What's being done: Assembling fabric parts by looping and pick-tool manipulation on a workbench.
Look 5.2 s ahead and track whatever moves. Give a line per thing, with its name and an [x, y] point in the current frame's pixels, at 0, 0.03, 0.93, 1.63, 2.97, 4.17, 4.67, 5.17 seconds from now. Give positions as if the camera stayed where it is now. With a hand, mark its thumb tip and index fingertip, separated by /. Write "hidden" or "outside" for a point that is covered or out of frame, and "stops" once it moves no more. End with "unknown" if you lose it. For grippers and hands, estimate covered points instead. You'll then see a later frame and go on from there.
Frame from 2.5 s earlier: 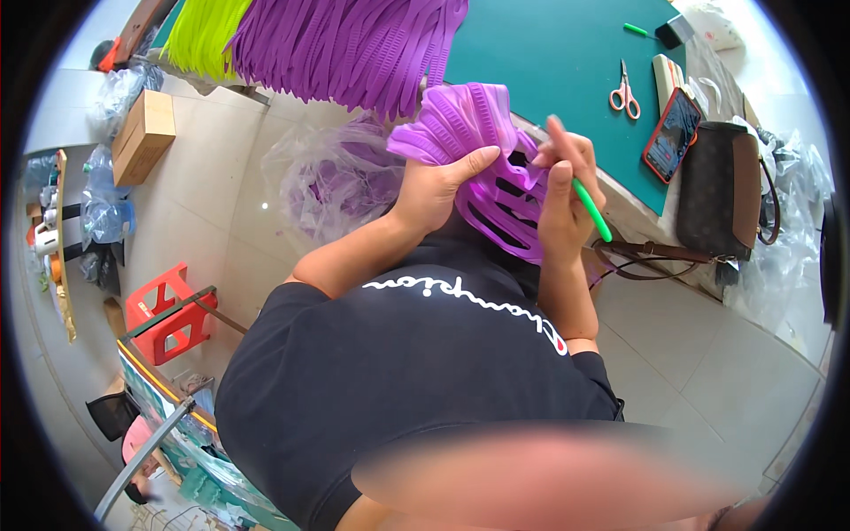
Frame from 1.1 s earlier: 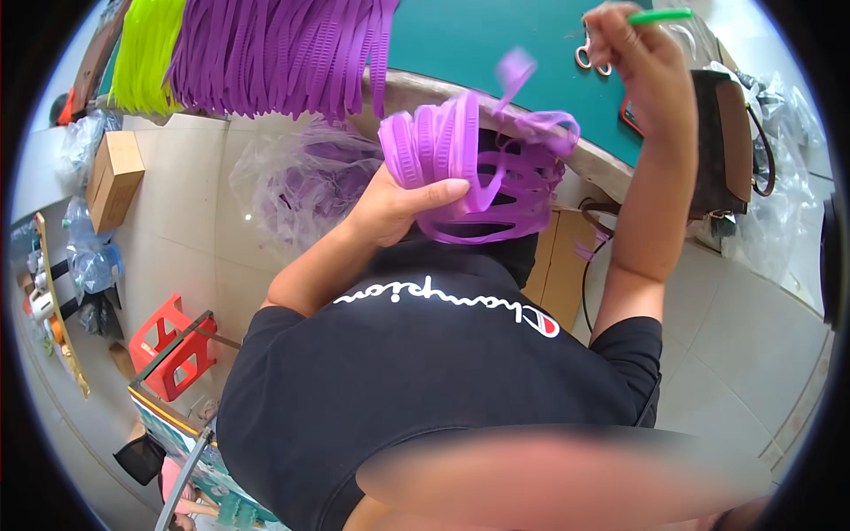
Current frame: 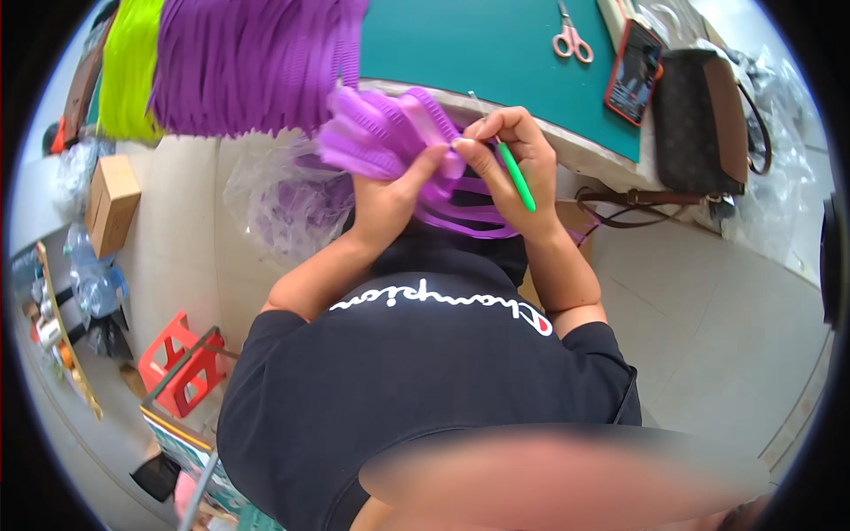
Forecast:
bundle of purple molded straps: [405, 149] [399, 144] [420, 222] [524, 196] [396, 168] [429, 193] [403, 159] [433, 166]
green-handled pick tool: [513, 170] [520, 174] hidden hidden hidden hidden outside [527, 153]
purple slotted strap: hidden hidden [704, 228] [658, 193] hidden [187, 47] hidden hidden
left hand: [432, 145]/[425, 128] [428, 145]/[417, 122] [322, 185]/[349, 155] [561, 181]/[559, 176] [281, 157]/[284, 152] [466, 220]/[481, 207] [424, 149]/[430, 116] [436, 175]/[447, 156]
right hand: [465, 144]/[481, 137] [470, 148]/[490, 141] [809, 239]/[807, 239] [782, 183]/[780, 171] unknown

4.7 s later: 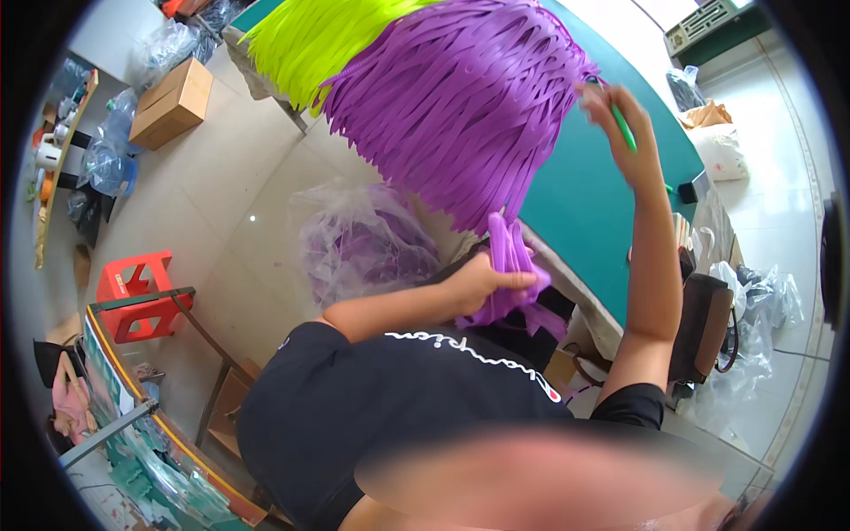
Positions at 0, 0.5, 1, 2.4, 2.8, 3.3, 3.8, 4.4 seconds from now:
bundle of purple molded straps: [511, 281] [538, 301] [522, 299] [532, 272] [534, 312] [524, 276] [523, 275] [526, 300]
green-handled pick tool: [620, 122] [593, 319] [573, 18] [588, 327] [676, 267] [572, 346] [561, 348] [608, 341]
left hand: [534, 285]/[541, 262] [545, 310]/[550, 300] [530, 300]/[529, 303] [549, 290]/[547, 275] [513, 339]/[524, 327] [547, 274]/[543, 278] [546, 272]/[542, 277] [526, 284]/[530, 239]
right hand: [589, 102]/[597, 112] [588, 293]/[581, 292] [562, 10]/[567, 5] [574, 288]/[576, 286] [670, 257]/[662, 254] [548, 308]/[558, 303] [546, 307]/[554, 304] [582, 319]/[596, 324]

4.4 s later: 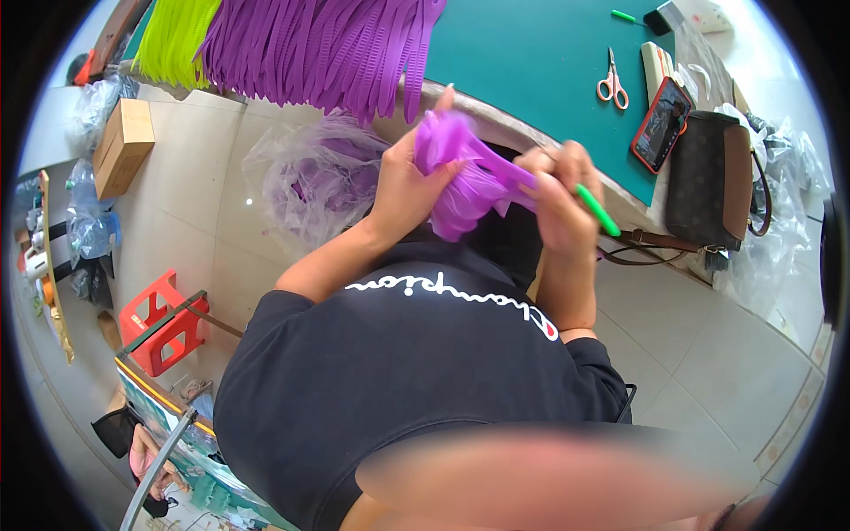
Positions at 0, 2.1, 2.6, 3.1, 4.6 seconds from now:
bundle of purple molded straps: [462, 175] [544, 238] [541, 230] [528, 223] [511, 213]
green-handled pick tool: [591, 204] hidden hidden [820, 217] [617, 231]
purple slotted strap: [518, 179] [742, 272] [728, 270] [696, 203] [547, 119]
left hand: [463, 157]/[449, 102] [615, 249]/[614, 244] [604, 213]/[605, 212] [573, 258]/[575, 244] [542, 161]/[538, 157]

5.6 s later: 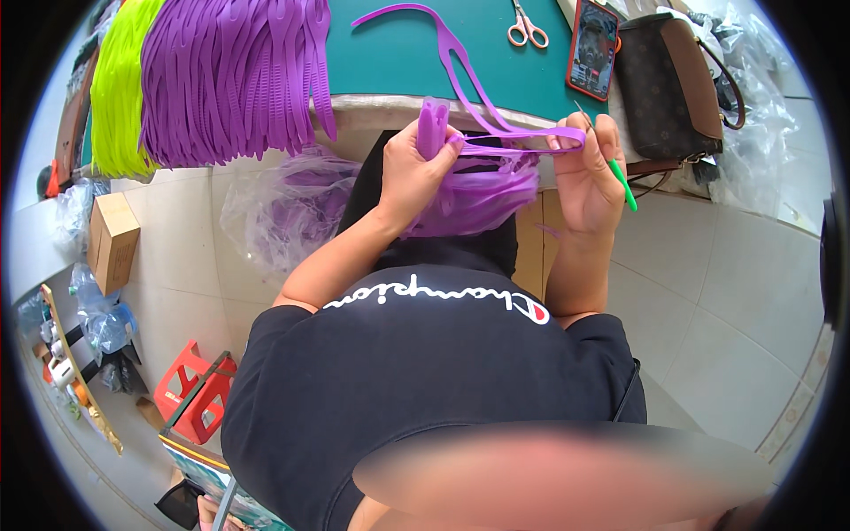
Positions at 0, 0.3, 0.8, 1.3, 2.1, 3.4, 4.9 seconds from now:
bundle of purple molded straps: [471, 189] [463, 192] [471, 196] [478, 209] [475, 201] stops
green-handled pick tool: [618, 177] [602, 189] [587, 203] [608, 182] [503, 22] [547, 220] [526, 173]
pink-handled scissors: [525, 27] [525, 27] [525, 27] [525, 27] [508, 28] [507, 191] [516, 151]
purple slotted strap: [478, 106] [476, 107] [476, 110] [470, 78] [430, 80] [462, 110] [463, 125]
left hand: [459, 139]/[455, 139] [457, 151]/[471, 162] [454, 171]/[442, 149] [497, 194]/[481, 155] [433, 194]/[433, 186] [486, 149]/[493, 124] [501, 181]/[506, 161]
right hand: [589, 138]/[605, 151] [564, 150]/[586, 163] [537, 170]/[575, 180] [543, 160]/[588, 163] [521, 36]/[529, 34] [507, 210]/[508, 186] [503, 170]/[516, 144]

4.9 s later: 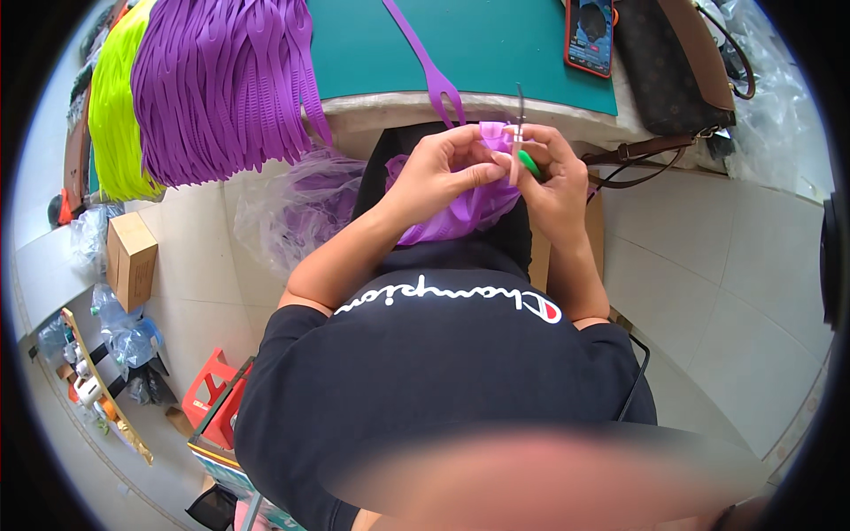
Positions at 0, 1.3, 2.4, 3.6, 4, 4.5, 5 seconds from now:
green-handled pick tool: [529, 162] [540, 215] [539, 212] [534, 211] [533, 213] [568, 183] outside
pink-handled scissors: [517, 139] [518, 195] [517, 193] [513, 192] [511, 193] [550, 163] hidden
left hand: [503, 172]/[508, 150] [490, 151]/[494, 135] [492, 149]/[494, 135] [494, 162]/[498, 144] [491, 163]/[496, 143] [495, 166]/[492, 135] [466, 184]/[469, 145]
right hand: [504, 160]/[516, 132] [522, 212]/[524, 197] [518, 211]/[521, 195] [516, 210]/[518, 193] [516, 210]/[518, 193] [532, 186]/[540, 163] outside

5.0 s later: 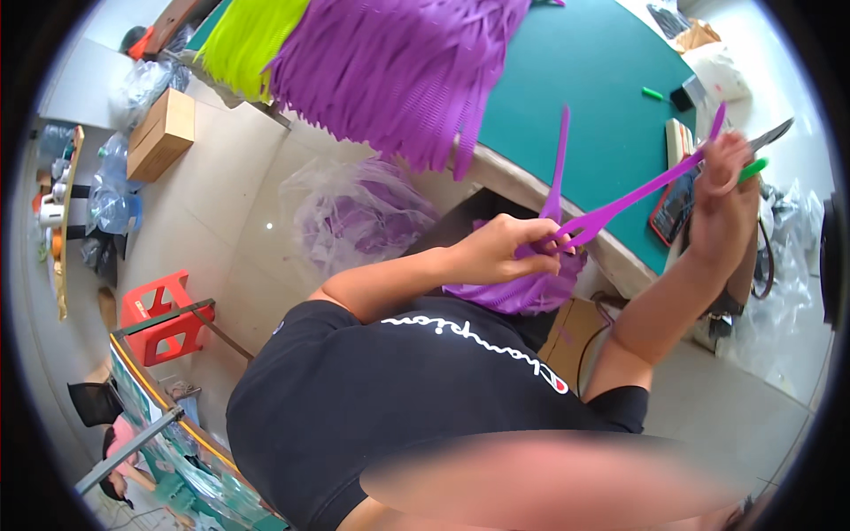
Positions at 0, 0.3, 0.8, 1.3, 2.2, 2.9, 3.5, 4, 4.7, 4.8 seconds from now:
bundle of purple molded straps: [525, 288] [525, 288] [525, 288] [525, 288] [525, 288] [510, 263] [478, 225] [506, 211] [490, 197] [489, 198]
green-handled pick tool: [750, 170] outside outside [620, 56] [598, 178] [582, 277] [608, 298] [621, 275] [599, 235] [598, 236]
pink-handled scissors: [750, 146] [700, 123] [644, 106] [611, 99] stops
purple slotted strap: [584, 226] [556, 84] hidden hidden hidden hidden hidden hidden hidden hidden
left hand: [553, 274]/[569, 248] [464, 204]/[482, 179] [379, 81]/[359, 42] [380, 115]/[365, 80] [454, 253]/[435, 223] [471, 275]/[484, 254] [441, 179]/[469, 165] [520, 211]/[515, 159] [523, 210]/[515, 175] [522, 210]/[514, 176]
right hand: [722, 157]/[719, 134] outside outside [598, 57]/[608, 53] [570, 181]/[577, 174] [566, 274]/[578, 271] [586, 299]/[597, 305] [653, 253]/[622, 262] [580, 223]/[561, 211] [579, 223]/[560, 211]

